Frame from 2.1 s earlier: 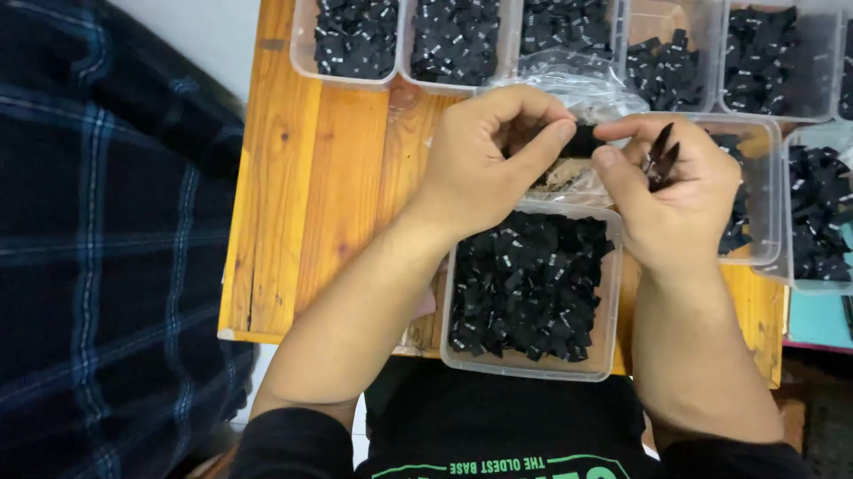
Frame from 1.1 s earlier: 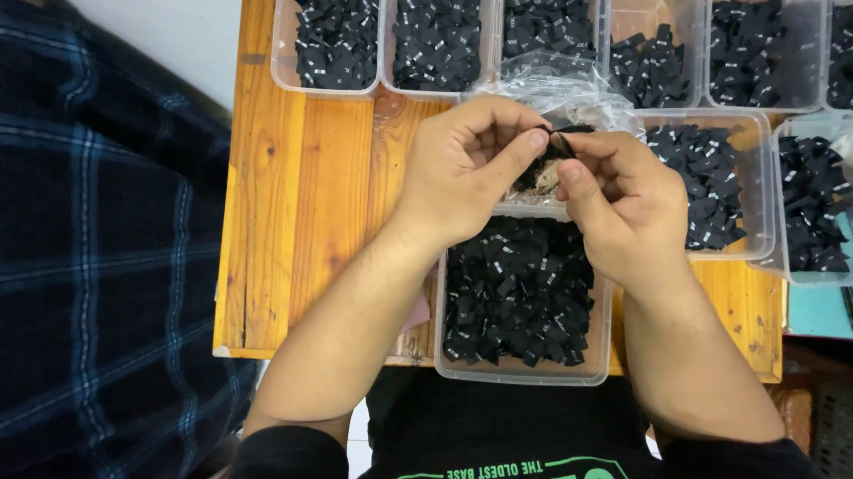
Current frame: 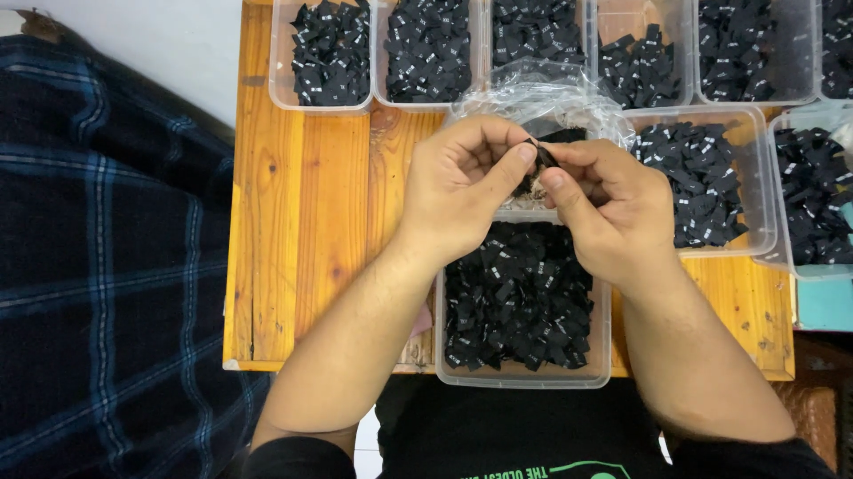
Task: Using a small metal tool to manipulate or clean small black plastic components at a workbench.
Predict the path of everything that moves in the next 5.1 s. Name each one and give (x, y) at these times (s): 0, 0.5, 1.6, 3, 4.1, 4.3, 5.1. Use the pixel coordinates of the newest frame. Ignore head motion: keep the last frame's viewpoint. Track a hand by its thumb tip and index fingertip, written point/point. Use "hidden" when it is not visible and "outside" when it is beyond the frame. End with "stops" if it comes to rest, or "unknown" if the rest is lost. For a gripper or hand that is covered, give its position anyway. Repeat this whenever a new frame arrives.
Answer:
small metal thread snips: (549, 161) (548, 159) (614, 168) (627, 160) (591, 157) (568, 168) (573, 186)
small black fabric label: (532, 142) (529, 142) (540, 170) (558, 176) (541, 155) (537, 152) (534, 162)
left hand: (531, 149)/(530, 152) (529, 149)/(528, 151) (547, 180)/(558, 117) (556, 187)/(558, 135) (538, 164)/(537, 163) (532, 159)/(533, 157) (527, 163)/(527, 171)
right hand: (550, 176)/(549, 154) (550, 173)/(541, 150) (565, 165)/(568, 169) (575, 166)/(578, 169) (599, 161)/(587, 138) (564, 181)/(566, 156) (552, 198)/(561, 165)

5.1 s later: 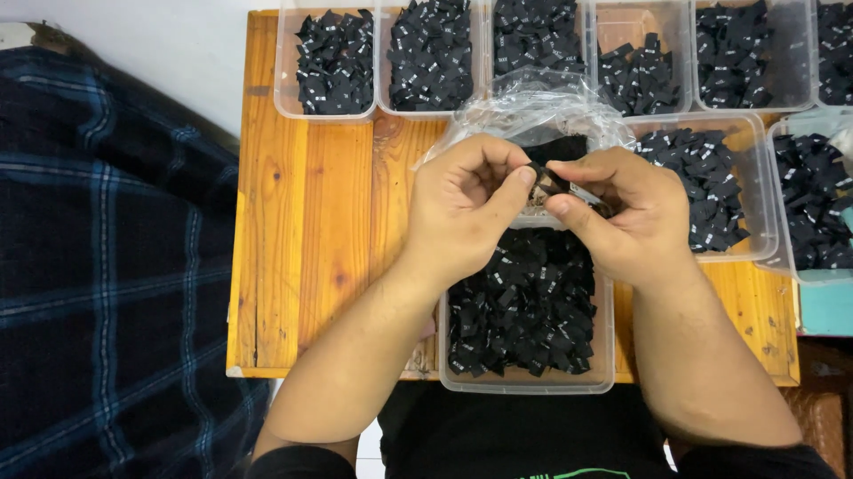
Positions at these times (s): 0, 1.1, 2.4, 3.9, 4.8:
right hand: (553, 204)/(561, 171) (555, 198)/(563, 168) (554, 188)/(562, 169) (555, 181)/(565, 171) (560, 173)/(561, 166)

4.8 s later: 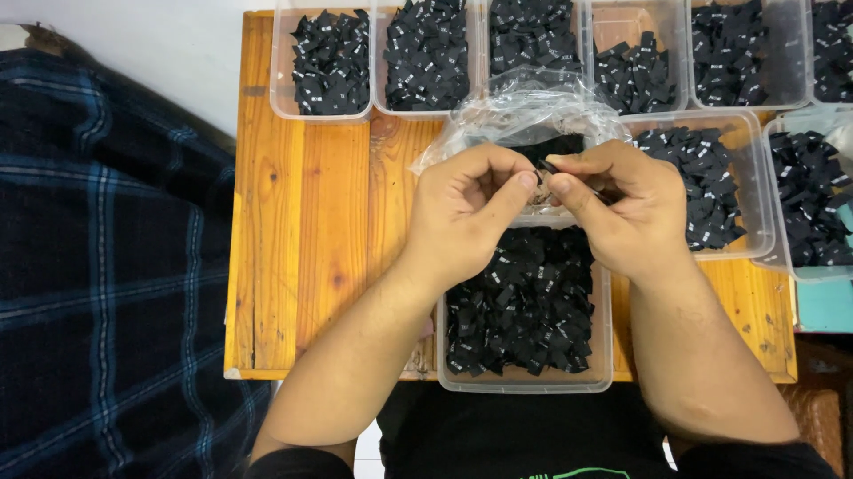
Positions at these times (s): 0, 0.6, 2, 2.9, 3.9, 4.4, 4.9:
small metal thread snips: (573, 180) (590, 185) (574, 188) (572, 187) (594, 163) (618, 148) (674, 106)
small black fabric label: (538, 174) (525, 163) (536, 172) (536, 171) (530, 162) (555, 164) (594, 103)
left hand: (529, 174)/(538, 176) (519, 163)/(522, 173) (527, 170)/(532, 176) (525, 169)/(532, 178) (516, 164)/(530, 154) (534, 171)/(541, 141) (451, 118)/(458, 105)
right hand: (556, 172)/(557, 166) (566, 183)/(569, 164) (551, 183)/(556, 169) (547, 183)/(550, 173) (574, 156)/(563, 140) (577, 160)/(576, 158) (623, 97)/(623, 108)

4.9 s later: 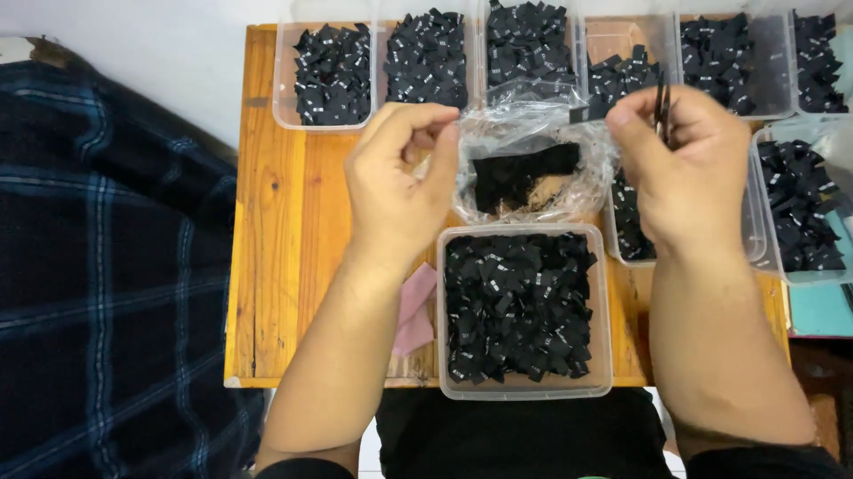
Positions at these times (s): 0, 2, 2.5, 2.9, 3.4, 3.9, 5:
small metal thread snips: (662, 117) (795, 204) (647, 187) (593, 235) (583, 236) (585, 237) (614, 233)
left hand: (449, 129)/(456, 117) (504, 225)/(498, 226) (517, 211)/(516, 209) (513, 219)/(524, 215) (512, 238)/(512, 233) (512, 233)/(514, 230) (520, 242)/(524, 229)
right hand: (614, 108)/(614, 119) (713, 170)/(747, 188) (606, 191)/(602, 189) (565, 237)/(563, 230) (566, 235)/(553, 231) (575, 243)/(557, 232) (572, 240)/(566, 239)

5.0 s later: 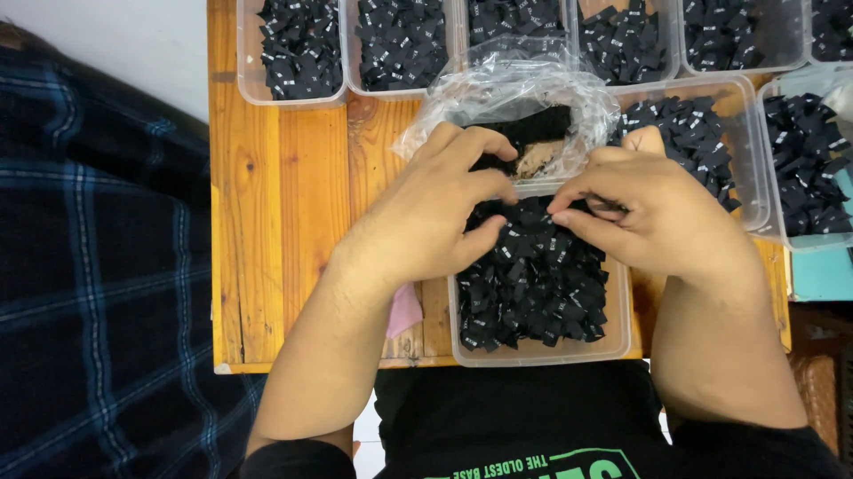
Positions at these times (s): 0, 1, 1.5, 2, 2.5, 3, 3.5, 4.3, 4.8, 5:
small metal thread snips: (604, 206) (565, 231) (595, 222) (602, 217) (628, 193) (629, 159) (623, 157) (529, 258) (529, 249) (579, 193)
left hand: (503, 221)/(508, 207) (516, 201)/(516, 199) (534, 252)/(532, 230) (534, 234)/(531, 234) (521, 223)/(517, 225) (516, 242)/(509, 246) (500, 234)/(503, 238) (497, 263)/(485, 257) (499, 259)/(490, 253) (505, 235)/(495, 229)
right hand: (560, 216)/(554, 215) (542, 240)/(581, 240) (552, 238)/(554, 236) (550, 240)/(553, 233) (568, 205)/(569, 206) (575, 167)/(573, 173) (569, 158)/(561, 120) (524, 264)/(522, 257) (531, 260)/(534, 239) (541, 195)/(543, 192)

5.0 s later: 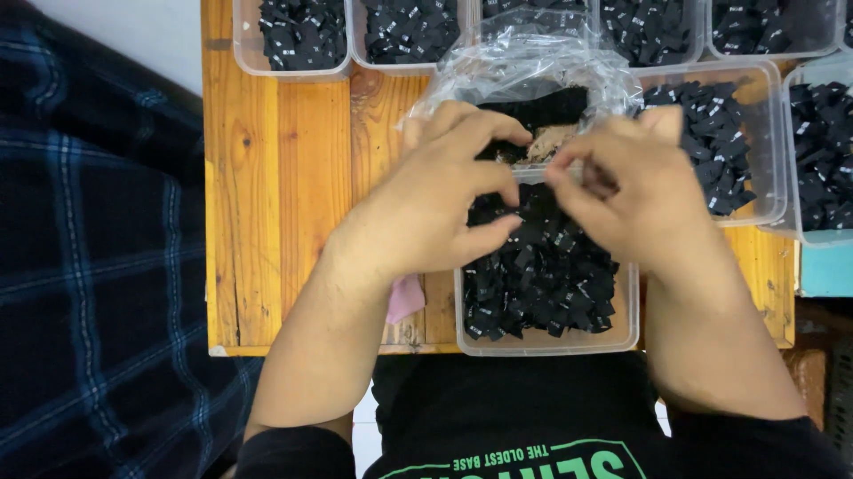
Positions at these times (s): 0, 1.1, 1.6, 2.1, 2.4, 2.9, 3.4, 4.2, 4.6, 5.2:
small metal thread snips: (596, 177) (636, 174) (622, 175) (648, 153) (648, 150) (627, 133) (574, 167) (579, 178) stops
small black fabric label: hidden hidden (539, 194) (544, 171) (553, 165) (541, 140) (535, 140) (542, 156) stops
left hand: (519, 219)/(508, 212) (533, 209)/(520, 218) (536, 219)/(522, 216) (558, 190)/(547, 156) (547, 172)/(555, 156) (532, 147)/(541, 134) (533, 150)/(532, 145) (539, 162)/(540, 158) (540, 166)/(541, 163) (542, 170)/(542, 163)
right hand: (555, 179)/(557, 175) (565, 188)/(558, 170) (558, 189)/(563, 195) (572, 164)/(576, 163) (573, 159)/(573, 158) (617, 146)/(593, 119) (559, 179)/(566, 130) (561, 188)/(575, 159) stops

